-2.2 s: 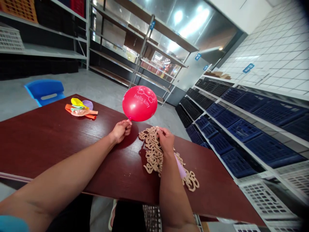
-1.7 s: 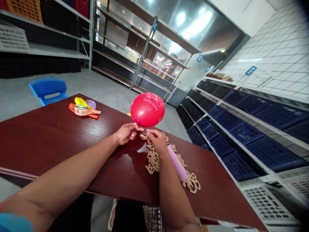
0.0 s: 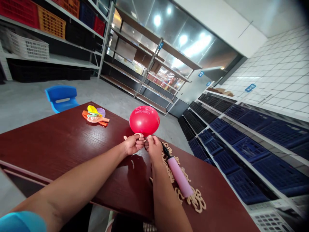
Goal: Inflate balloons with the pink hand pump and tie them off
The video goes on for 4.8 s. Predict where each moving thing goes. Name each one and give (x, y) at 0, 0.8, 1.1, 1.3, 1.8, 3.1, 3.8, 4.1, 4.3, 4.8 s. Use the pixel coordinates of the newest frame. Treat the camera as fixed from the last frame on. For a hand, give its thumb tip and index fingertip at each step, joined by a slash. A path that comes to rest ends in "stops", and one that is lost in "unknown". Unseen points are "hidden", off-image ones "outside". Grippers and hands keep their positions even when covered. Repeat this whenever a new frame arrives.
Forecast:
red Hello Kitty balloon: (144, 121) (155, 118) (153, 123) (155, 125) (151, 124) (150, 125) (148, 124) (149, 124) stops
short beige string: (140, 135) (144, 137) (143, 136) (142, 137) (144, 139) (145, 139) (144, 139) (144, 139) (144, 139) (145, 143)
left hand: (143, 136)/(141, 136) (147, 137)/(145, 138) (145, 134)/(143, 138) (143, 134)/(141, 139) (142, 137)/(142, 141) (145, 137)/(143, 143) stops
right hand: (150, 136)/(148, 140) (148, 137)/(140, 138) (150, 138)/(147, 140) (145, 141)/(143, 142) (147, 141)/(144, 141) (148, 139)/(145, 141) (145, 139)/(146, 142) (147, 140)/(146, 141) (147, 142)/(146, 141) (151, 139)/(154, 139)

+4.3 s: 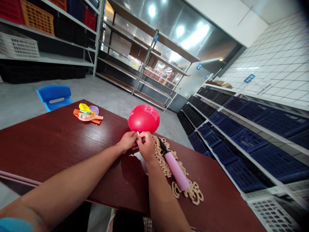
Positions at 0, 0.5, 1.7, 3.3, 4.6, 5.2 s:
peach balloon: (88, 117) (88, 117) hidden (87, 117) (147, 139) (125, 129)
left hand: (140, 132)/(138, 138) (141, 134)/(139, 140) (141, 132)/(141, 139) (104, 119)/(105, 117) (138, 127)/(135, 135) (133, 130)/(136, 131)
right hand: (141, 138)/(140, 137) (145, 134)/(148, 134) (147, 136)/(147, 134) (133, 143)/(133, 142) (143, 136)/(141, 133) (130, 143)/(129, 139)

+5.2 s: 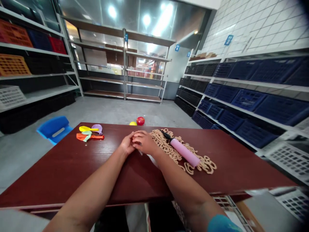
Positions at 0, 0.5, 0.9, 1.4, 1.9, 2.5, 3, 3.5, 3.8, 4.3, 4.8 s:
pink hand pump: (182, 150) (177, 147) (153, 152) (148, 150) (141, 143) (138, 142) (149, 134) (150, 134) (150, 132) (154, 132) (150, 133)
peach balloon: (125, 135) (110, 133) (111, 136) (115, 135) (114, 137) (105, 138) (96, 102) (105, 106) (115, 108) (89, 79) (115, 101)
left hand: (134, 132)/(137, 133) (118, 127)/(118, 126) (120, 128)/(120, 125) (125, 129)/(126, 126) (122, 127)/(123, 128) (112, 125)/(112, 135) (112, 101)/(110, 108) (120, 104)/(119, 113) (129, 108)/(129, 117) (112, 84)/(109, 93) (133, 103)/(130, 113)
right hand: (135, 144)/(133, 142) (178, 152)/(182, 144) (157, 158)/(155, 147) (152, 157)/(151, 145) (143, 150)/(142, 138) (145, 149)/(147, 140) (154, 140)/(154, 134) stops

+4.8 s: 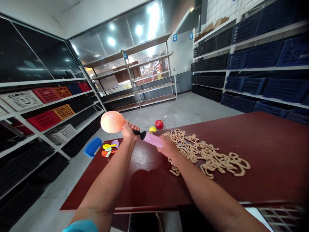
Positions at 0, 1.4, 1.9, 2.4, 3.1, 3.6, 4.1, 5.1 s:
peach balloon: (113, 122) (83, 112) (109, 122) (86, 116) (84, 116) (107, 124) (77, 120) (73, 117)
left hand: (128, 119)/(129, 128) (107, 110)/(107, 118) (128, 119)/(129, 127) (110, 112)/(110, 120) (111, 114)/(111, 120) (128, 122)/(127, 128) (107, 117)/(106, 122) (105, 113)/(106, 121)

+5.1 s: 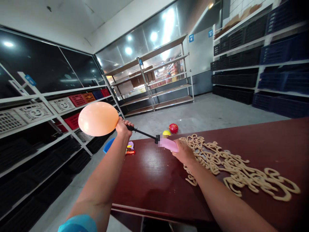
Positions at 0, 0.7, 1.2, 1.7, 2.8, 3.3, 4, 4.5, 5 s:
peach balloon: (98, 119) (113, 124) (109, 122) (113, 125) (101, 123) (118, 129) (98, 123) (119, 131) (100, 126)
left hand: (123, 116)/(124, 123) (134, 121)/(135, 128) (131, 120)/(132, 126) (134, 122)/(135, 128) (126, 120)/(126, 126) (139, 126)/(140, 133) (124, 121)/(124, 127) (141, 128)/(141, 134) (125, 122)/(126, 128)

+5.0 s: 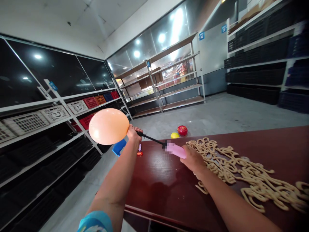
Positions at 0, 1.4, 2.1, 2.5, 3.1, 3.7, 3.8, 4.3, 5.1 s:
pink hand pump: (175, 150) (172, 150) (172, 151) (171, 150) (174, 153) (201, 162) (205, 162) (224, 166) (214, 165)
peach balloon: (109, 126) (125, 133) (126, 130) (114, 127) (122, 142) (135, 145) (129, 147) (139, 134) (170, 131)
left hand: (133, 124)/(133, 129) (148, 130)/(148, 136) (147, 129)/(147, 135) (139, 125)/(140, 131) (148, 138)/(148, 142) (157, 144)/(156, 149) (153, 144)/(153, 149) (160, 148)/(157, 150) (173, 157)/(171, 163)
right hand: (183, 156)/(182, 151) (182, 158)/(181, 151) (181, 157)/(182, 152) (182, 155)/(180, 149) (178, 160)/(180, 151) (176, 159)/(174, 154) (180, 157)/(178, 151) (196, 151)/(196, 144) (164, 156)/(162, 153)

